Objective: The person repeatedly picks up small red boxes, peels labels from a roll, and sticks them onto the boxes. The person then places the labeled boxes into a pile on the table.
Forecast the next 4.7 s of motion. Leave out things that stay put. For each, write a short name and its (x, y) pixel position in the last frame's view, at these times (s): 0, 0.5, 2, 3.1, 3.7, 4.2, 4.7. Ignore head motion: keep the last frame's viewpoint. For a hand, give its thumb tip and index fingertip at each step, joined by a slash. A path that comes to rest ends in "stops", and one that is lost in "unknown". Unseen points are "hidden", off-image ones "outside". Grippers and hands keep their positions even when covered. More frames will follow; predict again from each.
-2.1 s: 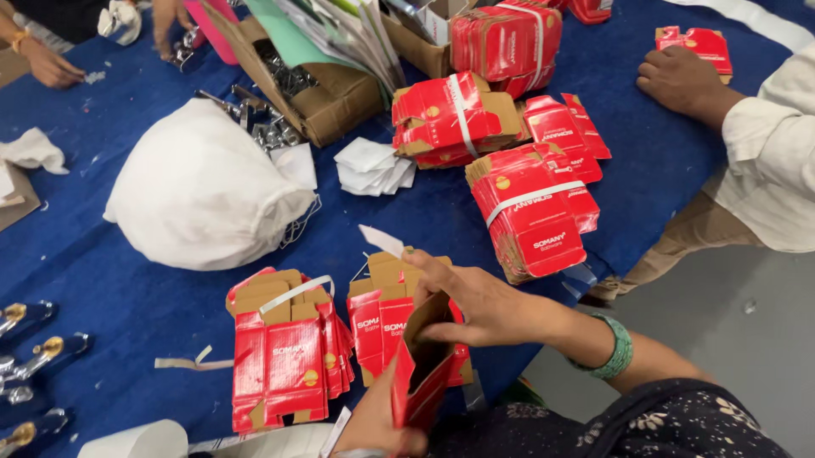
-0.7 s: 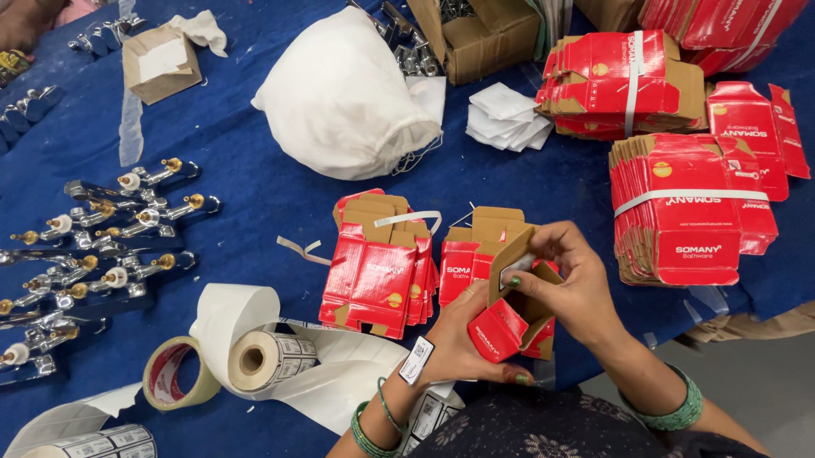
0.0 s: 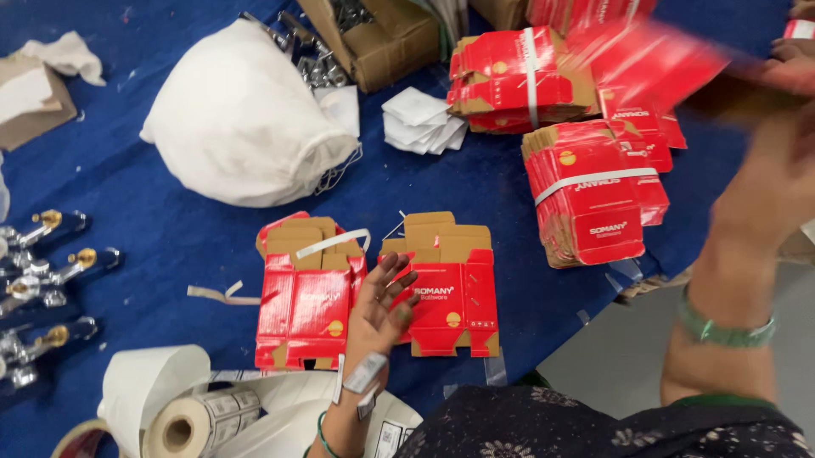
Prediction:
small red cardboard box: (662, 70) hidden hidden (698, 24) stops
small red cardboard box: (446, 288) (446, 288) (446, 288) (462, 302) (425, 301) (432, 312) (434, 285)
white barcode label: (365, 371) (386, 322) (422, 338) (526, 216) (509, 193) (498, 271) (504, 266)
white barcode label: (368, 402) (392, 370) hidden hidden hidden hidden hidden
white barcode label: (339, 378) hidden (384, 355) (351, 377) (351, 365) (350, 356) (346, 346)
left hand: (411, 308)/(396, 257) (414, 269)/(424, 241) (431, 275)/(428, 243) (427, 310)/(407, 257) (373, 332)/(423, 314) (400, 369)/(448, 315) (433, 356)/(431, 284)
right hand: (707, 131)/(726, 83) (555, 186)/(545, 173) (438, 332)/(435, 296) (500, 284)/(527, 232) (479, 263)/(506, 215) (452, 303)/(502, 256) (503, 300)/(518, 268)

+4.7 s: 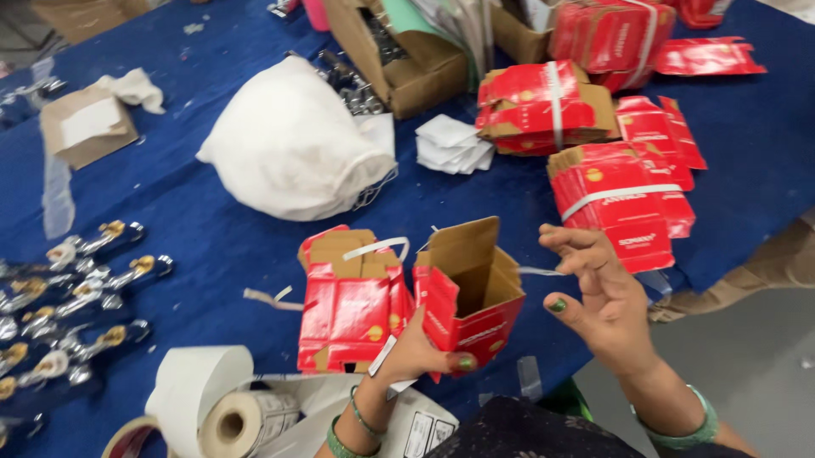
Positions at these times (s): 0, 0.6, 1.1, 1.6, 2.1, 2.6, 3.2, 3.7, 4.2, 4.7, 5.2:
small red cardboard box: (469, 295) (496, 308) (500, 309) (585, 205) (701, 101) stops
small red cardboard box: (454, 278) (454, 278) (454, 278) (454, 278) (454, 278) (454, 278) (454, 278) (454, 278) (471, 285) (510, 298) (491, 320)
white barcode label: (541, 271) (503, 281) (500, 277) hidden hidden hidden hidden hidden hidden hidden hidden
white barcode label: hidden hidden hidden hidden (400, 385) (429, 358) (427, 369) (493, 246) (485, 232) (530, 209) (483, 260)
white barcode label: (382, 355) (393, 367) (395, 369) (375, 366) hidden hidden (414, 337) (394, 341) (411, 371) hidden hidden
left hand: (468, 364)/(462, 297) (499, 382)/(493, 292) (500, 383)/(495, 307) (465, 337)/(443, 262) (442, 292)/(447, 265) (446, 259)/(456, 237) (461, 262)/(468, 243) (445, 267)/(445, 242) (453, 321)/(436, 271) (442, 313)/(427, 263) (436, 366)/(455, 304)
right hand: (540, 304)/(555, 272) (508, 288)/(529, 275) (504, 273)/(521, 236) (694, 215)/(705, 185) (702, 142)/(702, 112) (461, 331)/(446, 314) (442, 359)/(435, 344) (519, 272)/(510, 252) (494, 295)/(505, 243) (516, 267)/(532, 228) (479, 295)/(500, 264)

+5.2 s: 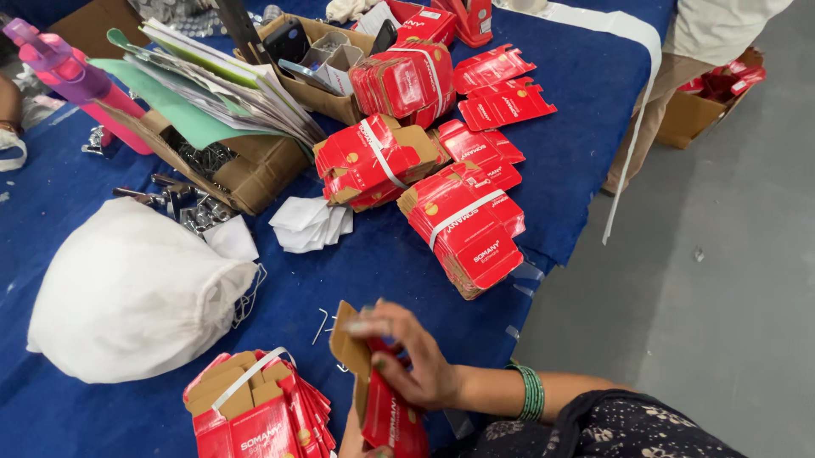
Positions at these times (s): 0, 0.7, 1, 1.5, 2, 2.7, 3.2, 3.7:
small red cardboard box: (382, 392) (367, 368) (342, 375) (349, 382) (352, 383) (367, 384) (376, 386) (456, 62)
white barcode label: (365, 327) (395, 313) (377, 323) (368, 321) (373, 318) (384, 324) (385, 328) (520, 72)
white barcode label: hidden outside outside (320, 455) (320, 457) outside outside outside
left hand: (372, 449)/(377, 366) (388, 410)/(370, 361) (394, 405)/(372, 335) (405, 402)/(379, 328) (408, 405)/(383, 333) (407, 421)/(394, 349) (403, 422)/(395, 354) (314, 366)/(312, 335)
right hand: (377, 361)/(380, 324) (410, 321)/(402, 299) (383, 322)/(382, 311) (373, 321)/(378, 309) (373, 320)/(381, 313) (383, 335)/(375, 295) (386, 332)/(389, 310) (517, 96)/(520, 69)

